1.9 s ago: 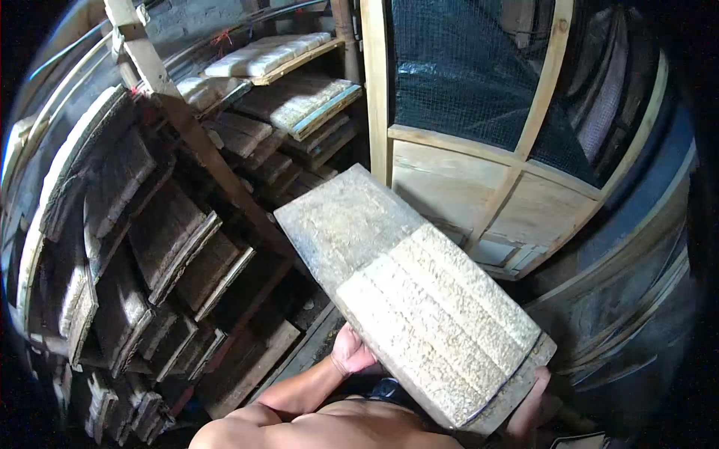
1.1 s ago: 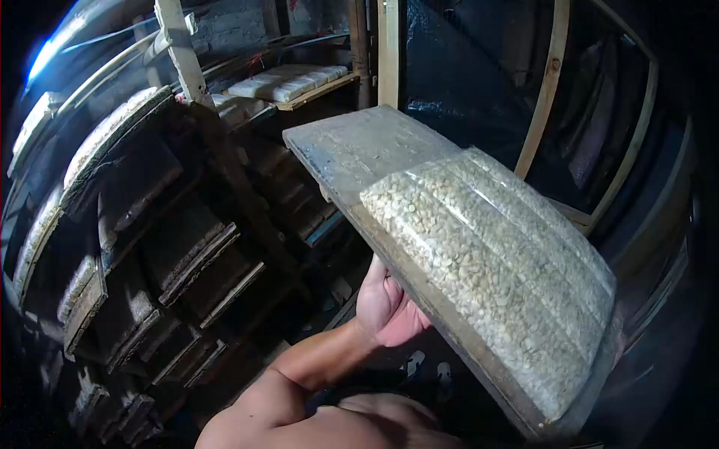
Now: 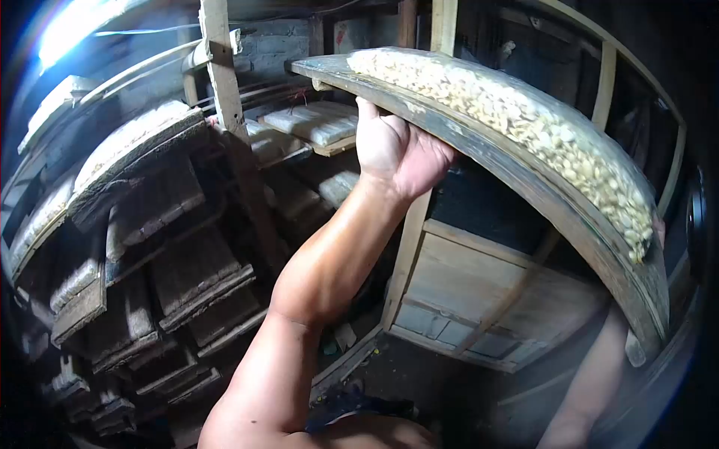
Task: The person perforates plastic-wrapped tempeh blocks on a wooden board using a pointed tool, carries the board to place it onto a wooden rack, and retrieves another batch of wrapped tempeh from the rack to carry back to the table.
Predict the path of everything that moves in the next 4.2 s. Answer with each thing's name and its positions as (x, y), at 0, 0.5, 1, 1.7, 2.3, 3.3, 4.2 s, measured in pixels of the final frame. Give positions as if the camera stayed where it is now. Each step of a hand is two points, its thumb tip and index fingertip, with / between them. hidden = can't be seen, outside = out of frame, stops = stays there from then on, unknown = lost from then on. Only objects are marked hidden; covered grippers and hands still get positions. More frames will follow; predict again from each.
grey wooden board with wrapped tempeh: (500, 140) (403, 82) (380, 83) (381, 92) (402, 101) (392, 100) (351, 86)
left hand: (357, 80)/(442, 65) (310, 69)/(352, 50) (307, 74)/(336, 60) (315, 91)/(360, 81) (377, 83)/(394, 75) (374, 83)/(386, 79) (327, 74)/(338, 72)
right hand: (651, 214)/(630, 197) (540, 100)/(516, 97) (500, 83)/(481, 84) (482, 85)/(463, 85) (481, 86)/(472, 85) (460, 83)/(447, 78) (405, 72)/(398, 69)

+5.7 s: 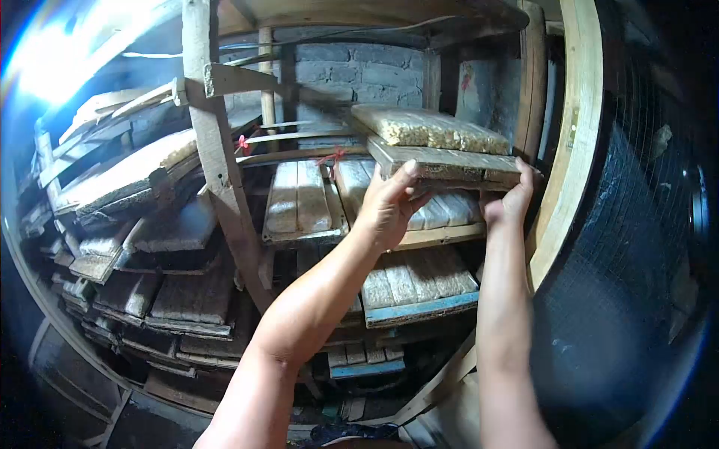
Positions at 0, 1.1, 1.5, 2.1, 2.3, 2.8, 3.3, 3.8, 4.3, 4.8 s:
left hand: (404, 158)/(414, 153) (374, 348)/(399, 295) (340, 434)/(361, 420) outside outside outside outside outside outside outside
right hand: (521, 155)/(506, 150) (470, 238)/(459, 225) (405, 444)/(410, 436) outside outside outside outside outside outside outside

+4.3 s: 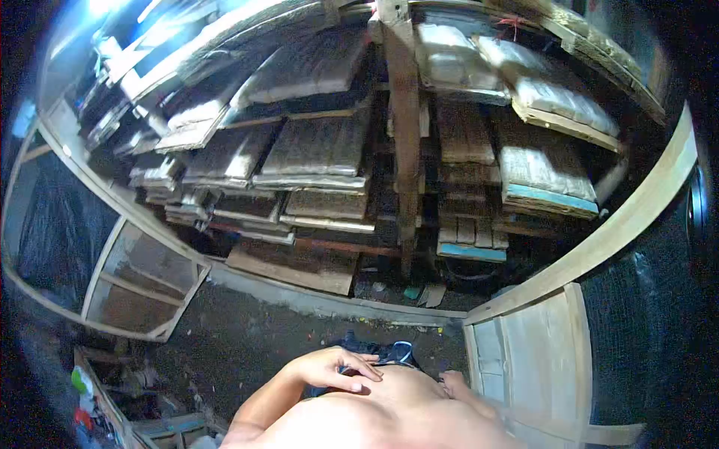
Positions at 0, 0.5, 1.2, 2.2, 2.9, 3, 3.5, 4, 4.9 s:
left hand: (359, 393)/(377, 379) (376, 407)/(391, 391) (279, 423)/(291, 406) (152, 432)/(160, 423) outside outside outside outside outside
right hand: (438, 373)/(439, 372) (447, 362)/(449, 360) (423, 342)/(424, 341) (230, 347)/(233, 345) (168, 395)/(170, 394) (158, 409)/(161, 408) outside outside outside

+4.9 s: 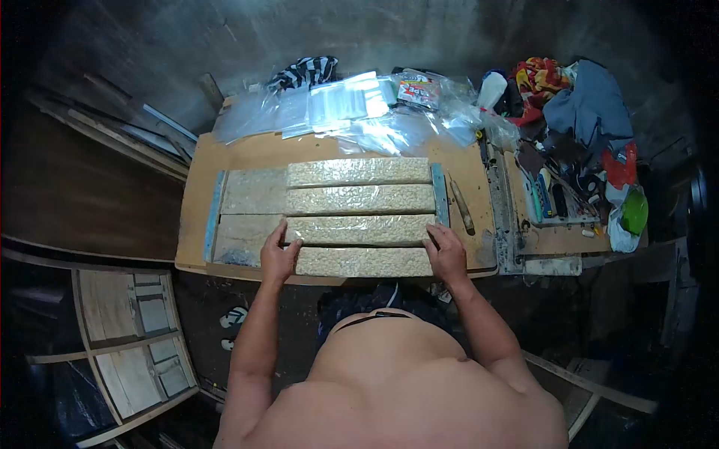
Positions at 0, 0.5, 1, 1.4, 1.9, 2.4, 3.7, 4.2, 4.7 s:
blue-edged wooden board with wrapped tempeh: (328, 218) (328, 218) (328, 218) (328, 218) (327, 219) (320, 215) (308, 225) (314, 224) (309, 237)
plastic-wrapped tempeh block: (363, 262) (363, 262) (360, 262) (362, 261) (357, 260) (356, 258) (331, 269) (335, 276) (339, 286)
plastic-wrapped tempeh block: (359, 230) (361, 229) (359, 229) (359, 229) (359, 229) (357, 228) (337, 239) (343, 245) (342, 251)
left hand: (299, 241)/(284, 221) (315, 245)/(298, 215) (323, 271)/(310, 241) (320, 277)/(309, 249) (305, 291)/(306, 285) (301, 277)/(332, 268) (289, 268)/(312, 251) (302, 258)/(320, 243) (299, 270)/(315, 253)
right hand: (426, 242)/(430, 226) (411, 246)/(416, 225) (406, 276)/(411, 252) (414, 277)/(422, 251) (446, 257)/(447, 257) (451, 249)/(446, 254) (423, 279)/(417, 279) (416, 294)/(414, 282) (428, 283)/(428, 271)

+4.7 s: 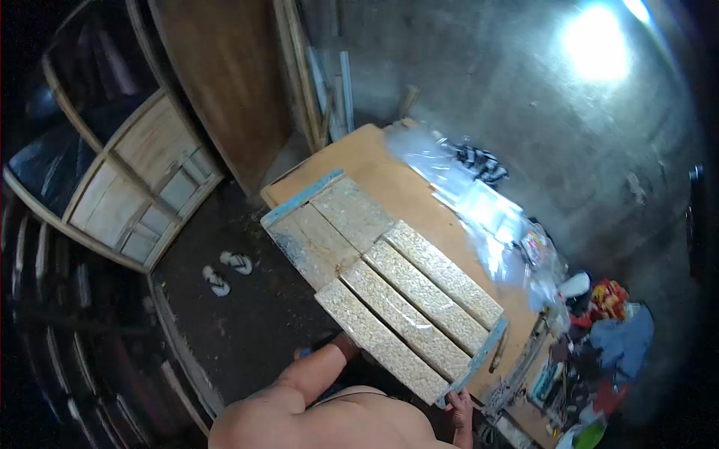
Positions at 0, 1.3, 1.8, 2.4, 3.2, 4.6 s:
blue-edged wooden board with wrapped tempeh: (380, 283) (375, 284) (378, 282) (325, 244) (291, 212) (284, 204)
plastic-wrapped tempeh block: (380, 342) (385, 346) (384, 347) (348, 322) (302, 281) (279, 262)
plastic-wrapped tempeh block: (406, 320) (405, 319) (404, 320) (368, 294) (319, 259) (294, 243)
left hand: (356, 303)/(378, 301) (355, 301)/(373, 297) (355, 296)/(372, 293) (321, 265)/(339, 262) (284, 229)/(299, 226) (251, 257)/(281, 254)
right hand: (448, 390)/(450, 381) (466, 372)/(467, 350) (463, 373)/(462, 349) (431, 339)/(434, 317) (369, 309)/(377, 285) (319, 276)/(314, 268)

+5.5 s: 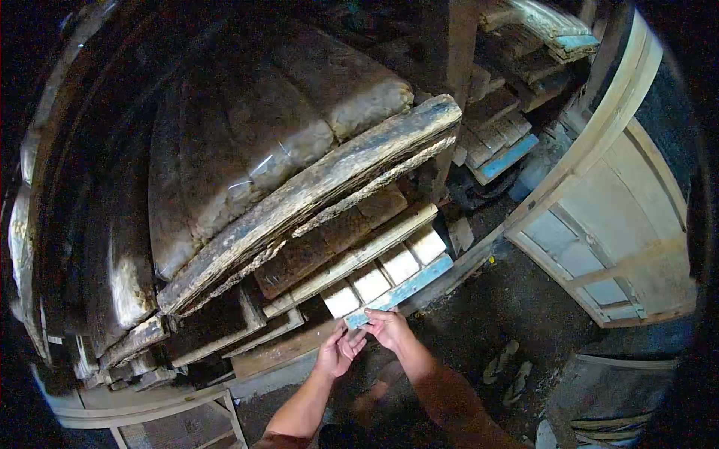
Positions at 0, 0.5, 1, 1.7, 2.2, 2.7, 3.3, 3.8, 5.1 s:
blue-edged wooden board with wrapped tempeh: (384, 278) (382, 274) (382, 266) hidden hidden (364, 281) stops
left hand: (338, 326)/(348, 315) (343, 313)/(342, 302) (334, 297)/(337, 298) (357, 378)/(358, 379) (413, 435)/(406, 411) outside outside outside unknown
right hand: (368, 311)/(369, 302) (389, 285)/(391, 280) (396, 255)/(399, 251) (422, 388)/(426, 387) (479, 425)/(484, 418) (500, 438)/(498, 437) (520, 433)/(519, 427) (548, 429)/(547, 421) unknown

